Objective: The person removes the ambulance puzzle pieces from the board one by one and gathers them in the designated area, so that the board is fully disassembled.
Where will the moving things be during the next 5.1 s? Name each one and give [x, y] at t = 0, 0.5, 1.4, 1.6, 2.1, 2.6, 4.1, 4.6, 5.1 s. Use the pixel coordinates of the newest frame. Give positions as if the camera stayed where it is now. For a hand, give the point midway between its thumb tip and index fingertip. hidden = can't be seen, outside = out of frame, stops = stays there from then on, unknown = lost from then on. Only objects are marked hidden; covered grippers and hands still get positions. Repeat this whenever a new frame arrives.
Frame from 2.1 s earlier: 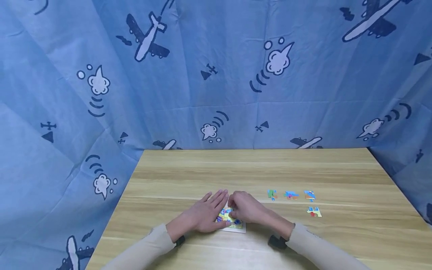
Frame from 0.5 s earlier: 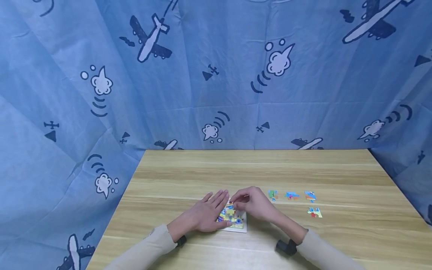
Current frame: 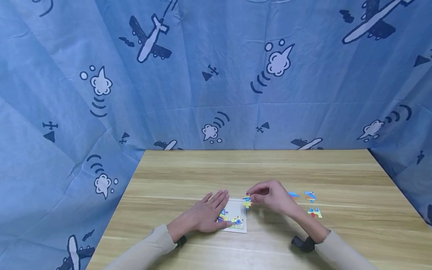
yellow cross-shaped puzzle piece with red tab: [247, 202] [268, 201] [293, 211] stops
right hand: [256, 196] [277, 196] [303, 205] [304, 205] [304, 206] [303, 207] [239, 209] [234, 215] [232, 215]

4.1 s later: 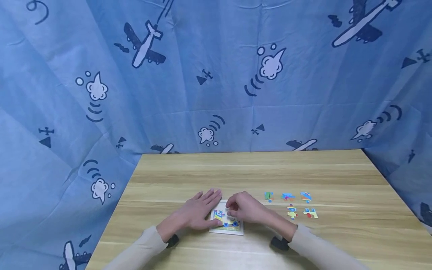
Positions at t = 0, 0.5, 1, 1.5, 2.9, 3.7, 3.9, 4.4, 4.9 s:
blue and white patterned puzzle piece: [219, 214] [218, 214] [218, 214] [218, 215] [220, 207] [256, 202] [266, 202] [274, 205] [273, 209]
right hand: [235, 211] [230, 217] [228, 216] [229, 216] [232, 207] [266, 200] [277, 200] [285, 204] [283, 208]

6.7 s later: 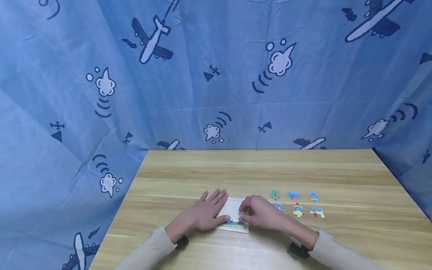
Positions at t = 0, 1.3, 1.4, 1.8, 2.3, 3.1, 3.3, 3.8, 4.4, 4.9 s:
yellow corner puzzle piece with blue wheel: [240, 224] [240, 223] [239, 223] [238, 222] [240, 220] [263, 211] [274, 211] [300, 217] [322, 228] [324, 229]
right hand: [247, 217] [245, 221] [245, 221] [246, 221] [247, 221] [271, 206] [281, 206] [308, 212] [331, 222] [330, 222]

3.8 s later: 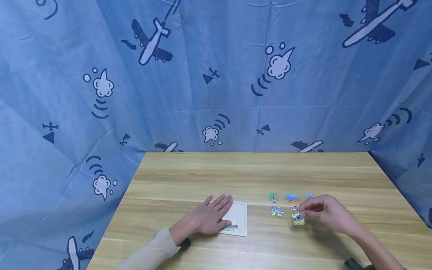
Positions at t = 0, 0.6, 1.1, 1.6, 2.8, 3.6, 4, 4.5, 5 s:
yellow corner puzzle piece with blue wheel: [298, 219] [320, 230] stops
right hand: [306, 214] [328, 224] [327, 224] [325, 224] [249, 217] [241, 223] stops

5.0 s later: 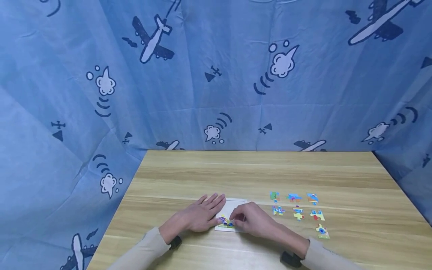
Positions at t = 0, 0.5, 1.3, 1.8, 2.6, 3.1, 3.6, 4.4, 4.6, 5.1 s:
yellow and blue edge puzzle piece: [229, 223] [237, 217] [290, 217] [299, 229] [303, 232] stops
right hand: [239, 222] [248, 213] [302, 214] [310, 226] [312, 229] [311, 228] [283, 211] [232, 215] [231, 218] [230, 222]

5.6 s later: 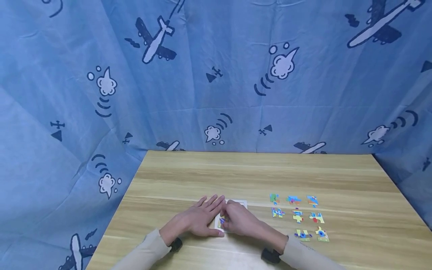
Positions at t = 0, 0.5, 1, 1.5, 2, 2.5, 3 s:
yellow corner puzzle piece with purple patch: [222, 223] [221, 222] [227, 219] [258, 210] [281, 221] [283, 228] [282, 229]
right hand: [230, 221] [229, 218] [235, 214] [266, 206] [289, 216] [288, 223] [286, 224]

